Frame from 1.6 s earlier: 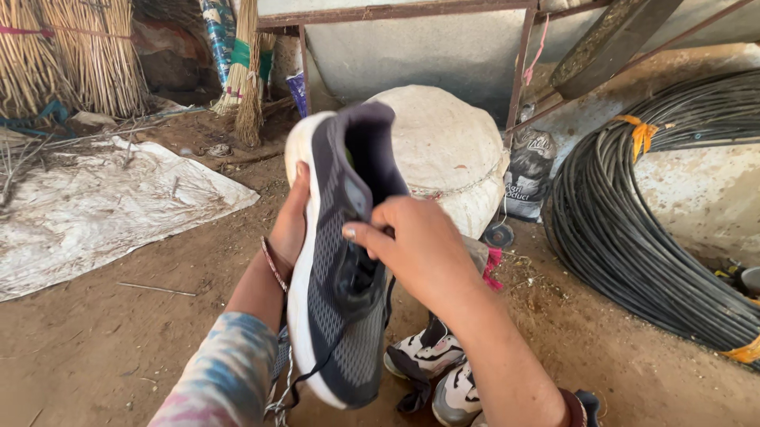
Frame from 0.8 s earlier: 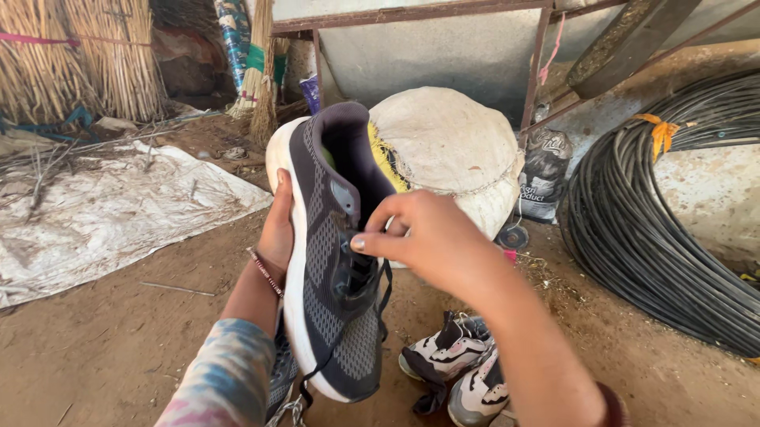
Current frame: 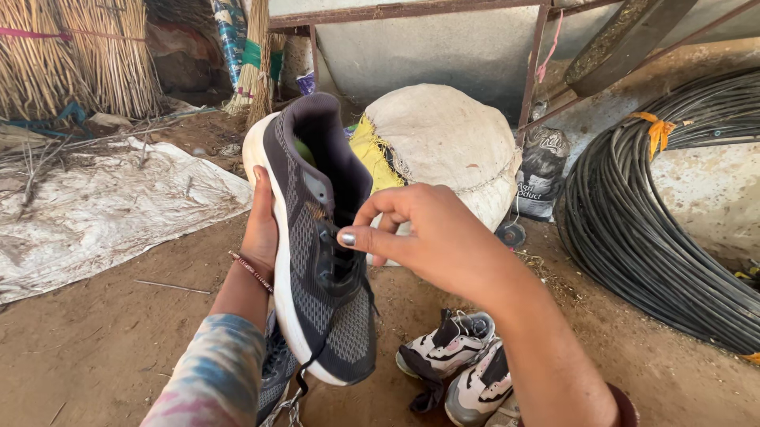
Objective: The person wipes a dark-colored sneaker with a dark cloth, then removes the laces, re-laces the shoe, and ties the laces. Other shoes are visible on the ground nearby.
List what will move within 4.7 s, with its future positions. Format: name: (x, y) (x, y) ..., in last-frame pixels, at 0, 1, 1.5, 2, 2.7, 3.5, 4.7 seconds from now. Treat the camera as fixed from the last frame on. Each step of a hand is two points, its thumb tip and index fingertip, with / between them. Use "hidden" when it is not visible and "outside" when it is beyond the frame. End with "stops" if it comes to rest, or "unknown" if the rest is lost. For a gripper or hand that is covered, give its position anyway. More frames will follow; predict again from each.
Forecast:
dark grey mesh sneaker: (315, 243) (304, 237) (310, 248) (317, 252) (309, 236) (316, 245) (338, 263)
black shoelace: (336, 255) (324, 258) (334, 263) (331, 264) (355, 263) (337, 266) (342, 275)
left hand: (257, 168)/(307, 167) (245, 169)/(298, 169) (256, 171)/(303, 171) (266, 171)/(311, 172) (252, 162)/(302, 160) (266, 166)/(316, 170) (288, 172)/(344, 177)
right hand: (347, 244)/(363, 247) (347, 258)/(344, 271) (334, 257)/(357, 239) (321, 257)/(357, 255) (385, 286)/(381, 285) (318, 238)/(326, 235) (407, 247)/(383, 172)

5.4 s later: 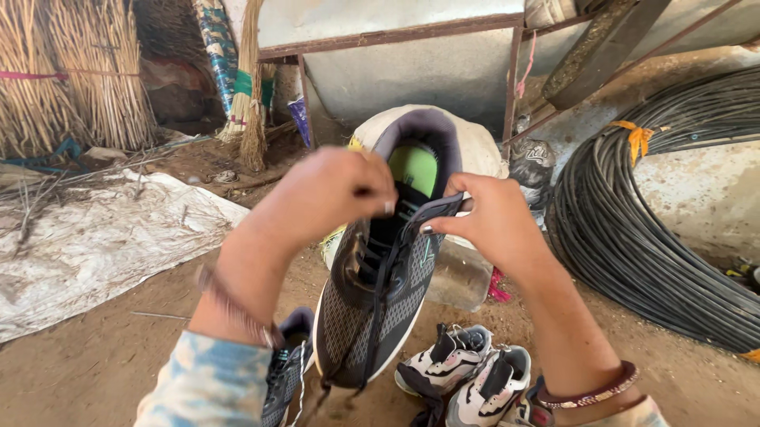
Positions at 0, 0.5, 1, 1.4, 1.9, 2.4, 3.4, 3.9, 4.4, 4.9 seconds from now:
dark grey mesh sneaker: (386, 251) (395, 266) (382, 269) (366, 285) (374, 342) (352, 418) (350, 414) (356, 426) outside (356, 422)
black shoelace: (382, 259) (393, 270) (381, 272) (368, 276) (362, 347) (343, 417) (349, 413) (322, 363) outside (358, 425)
left hand: (389, 206)/(390, 200) (396, 253)/(386, 255) (386, 240)/(390, 248) (392, 224)/(368, 242) (372, 327)/(369, 315) (342, 367)/(341, 362) (351, 386)/(353, 386) (363, 390)/(364, 389) (363, 407)/(357, 399) (369, 408)/(371, 404)
right hand: (430, 229)/(452, 206) (435, 241)/(457, 221) (423, 245)/(444, 220) (419, 249)/(435, 232) (399, 321)/(417, 301) (374, 400)/(381, 380) (369, 379)/(364, 367) (372, 400)/(369, 386) (373, 389)/(370, 388) (386, 388)/(386, 384)

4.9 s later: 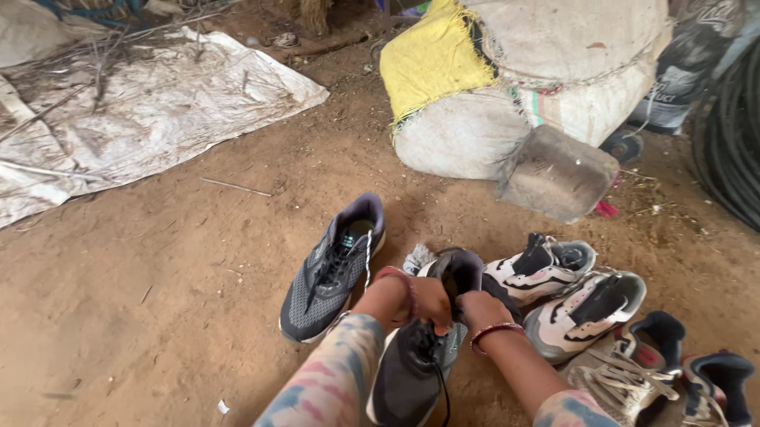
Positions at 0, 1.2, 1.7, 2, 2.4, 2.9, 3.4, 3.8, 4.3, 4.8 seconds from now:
dark grey mesh sneaker: (422, 342) (410, 352) (409, 352) (411, 347) (409, 349) (421, 334) (432, 333) (427, 342) (416, 342) (407, 339)
black shoelace: (426, 348) (416, 356) (413, 346) (412, 340) (419, 335) (417, 326) (386, 286) (411, 354) (426, 318) (399, 327)
left hand: (441, 333)/(441, 328) (449, 314)/(444, 307) (426, 328)/(411, 324) (437, 311)/(429, 300) (450, 293)/(452, 298) (402, 260)/(404, 254) (435, 328)/(432, 320) (445, 315)/(440, 310) (474, 264)/(485, 261) (426, 257)/(410, 244)
right hand: (458, 312)/(458, 308) (449, 307)/(454, 305) (443, 315)/(441, 302) (445, 317)/(443, 311) (455, 315)/(457, 311) (452, 318)/(453, 314) (450, 318)/(448, 310) (456, 312)/(454, 312) (450, 314)/(453, 318) (445, 322)/(441, 318)

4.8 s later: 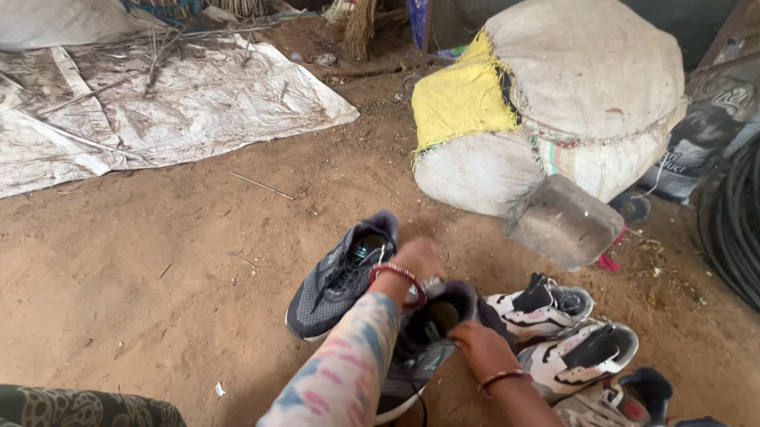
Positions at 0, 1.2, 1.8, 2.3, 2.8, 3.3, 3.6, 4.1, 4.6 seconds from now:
dark grey mesh sneaker: (420, 351) (432, 345) (432, 339) (432, 339) (430, 356) (429, 358) (428, 354) (437, 356) (433, 358)
black shoelace: (411, 342) (451, 303) (435, 309) (420, 322) (416, 354) (415, 354) (429, 348) (426, 365) (419, 372)
left hand: (444, 277)/(431, 263) (404, 325)/(412, 320) (452, 248)/(454, 254) (434, 192)/(484, 212) (415, 333)/(425, 329) (419, 352)/(423, 340) (445, 342)/(442, 341) (437, 354)/(434, 331) (426, 358)/(433, 344)
right hand: (457, 341)/(453, 337) (493, 244)/(488, 258) (467, 264)/(463, 251) (465, 258)/(460, 251) (453, 342)/(444, 330) (443, 340)/(443, 338) (455, 340)/(455, 338) (463, 342)/(460, 318) (434, 378)/(452, 322)

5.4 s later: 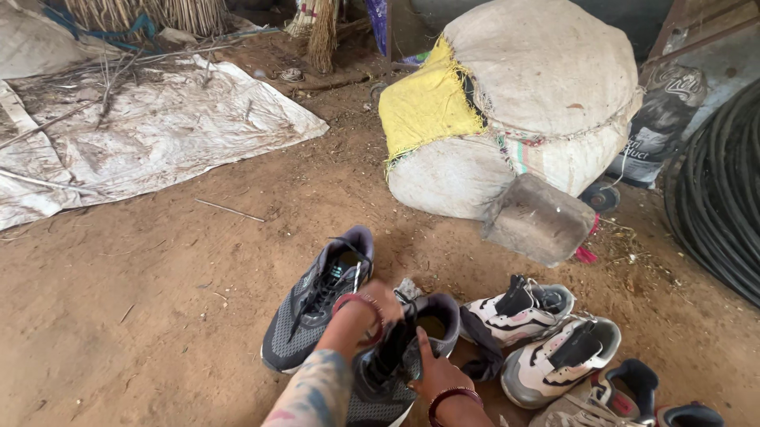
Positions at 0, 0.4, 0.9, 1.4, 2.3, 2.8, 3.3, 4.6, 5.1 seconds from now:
dark grey mesh sneaker: (401, 370) (411, 368) (399, 371) (387, 367) (397, 379) (397, 379) (407, 377) (403, 379) (418, 375)
black shoelace: (395, 338) (397, 371) (363, 327) (372, 338) (390, 359) (381, 389) (425, 253) (393, 365) (469, 320)
left hand: (387, 327)/(396, 328) (414, 360)/(410, 343) (412, 366)/(410, 354) (418, 340)/(410, 330) (399, 318)/(402, 311) (394, 374)/(399, 361) (442, 203)/(449, 200) (386, 349)/(389, 334) (539, 290)/(515, 291)
right hand: (413, 388)/(425, 331) (428, 384)/(429, 330) (417, 368)/(420, 344) (421, 357)/(421, 342) (417, 372)/(423, 364) (418, 369)/(420, 359) (422, 377)/(429, 373) (425, 381)/(424, 366) (417, 385)/(420, 378)

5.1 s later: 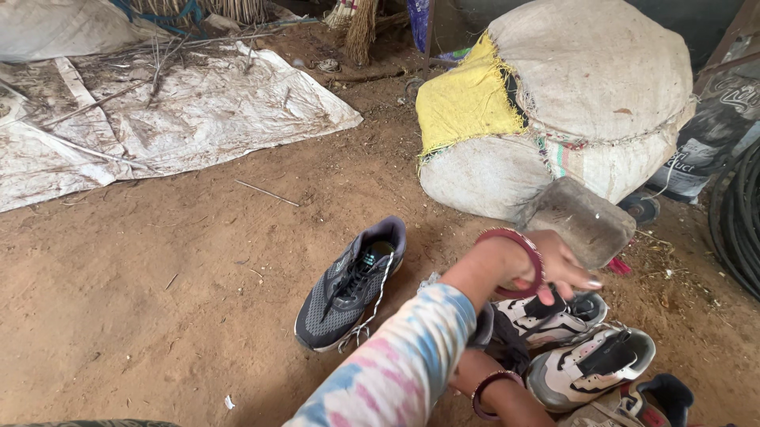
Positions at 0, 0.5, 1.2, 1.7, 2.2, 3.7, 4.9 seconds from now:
dark grey mesh sneaker: (445, 362) (429, 365) (423, 358) (432, 357) (426, 367) (418, 358) (404, 352)
black shoelace: (505, 311) (423, 329) (416, 347) (422, 352) (408, 358) (409, 350) (399, 348)
left hand: (582, 286)/(554, 286) (409, 344)/(398, 333) (383, 281)/(380, 262) (428, 336)/(421, 314) (416, 325)/(424, 310) (397, 349)/(400, 331) (380, 351)/(374, 332)
right hand: (443, 372)/(445, 366) (437, 310)/(436, 304) (442, 332)/(438, 324) (427, 337)/(432, 333) (410, 351)/(408, 350) (410, 331)/(413, 330) (420, 353)/(422, 367)

